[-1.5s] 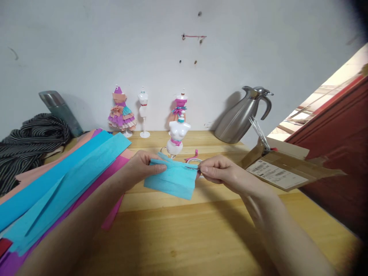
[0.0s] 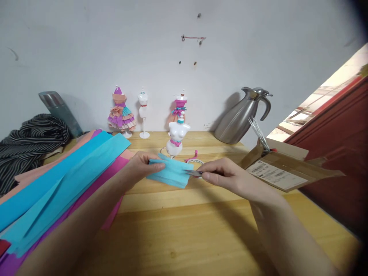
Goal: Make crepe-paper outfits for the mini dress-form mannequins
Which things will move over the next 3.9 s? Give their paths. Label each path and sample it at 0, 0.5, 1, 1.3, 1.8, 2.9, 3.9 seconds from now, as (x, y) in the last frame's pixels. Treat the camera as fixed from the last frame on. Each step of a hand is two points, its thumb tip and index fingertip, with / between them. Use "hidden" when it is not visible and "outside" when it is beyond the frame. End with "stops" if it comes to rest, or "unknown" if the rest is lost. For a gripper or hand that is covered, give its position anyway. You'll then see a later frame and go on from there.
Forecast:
small light blue crepe paper piece: (171, 172) (170, 174) (171, 178) (172, 180) stops
small metal scissors: (197, 174) (195, 172) (191, 174) (189, 174) stops
left hand: (168, 166)/(164, 170) (167, 167)/(166, 170) (170, 172)/(168, 175) stops
right hand: (201, 175)/(205, 187) (193, 171)/(206, 182) (189, 174)/(204, 184) (188, 174)/(204, 184) (191, 170)/(208, 182) stops

